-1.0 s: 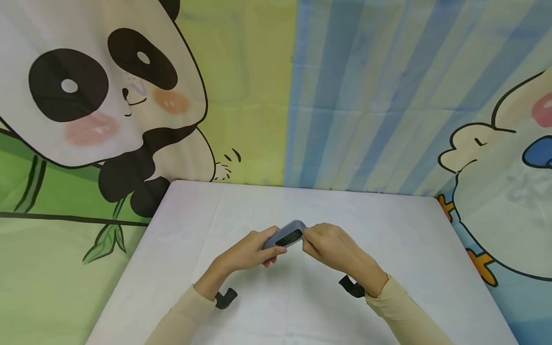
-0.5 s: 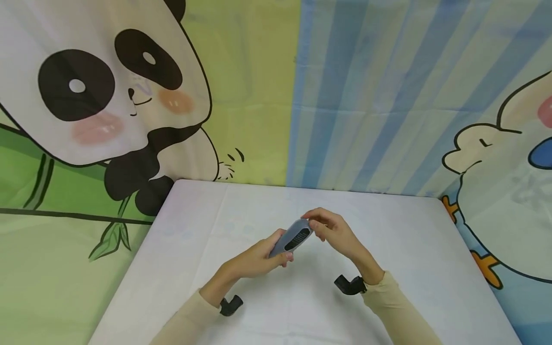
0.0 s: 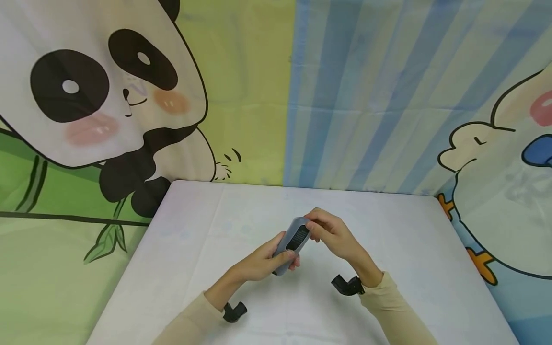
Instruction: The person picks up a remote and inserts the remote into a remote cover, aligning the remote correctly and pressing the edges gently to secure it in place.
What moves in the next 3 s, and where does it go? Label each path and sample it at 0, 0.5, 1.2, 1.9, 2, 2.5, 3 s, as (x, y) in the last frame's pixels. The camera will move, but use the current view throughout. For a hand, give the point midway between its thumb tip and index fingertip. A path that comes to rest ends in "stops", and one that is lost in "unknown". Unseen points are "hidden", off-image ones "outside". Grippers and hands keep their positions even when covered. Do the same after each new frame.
remote in translucent blue cover: (292, 244) (298, 237) (291, 232) (290, 230) (293, 232) (294, 225) (295, 222)
left hand: (294, 247) (289, 241) (284, 233) (285, 231) (287, 233) (286, 224) (289, 219)
right hand: (304, 228) (302, 230) (294, 246) (298, 236) (298, 234) (298, 226) (298, 222)

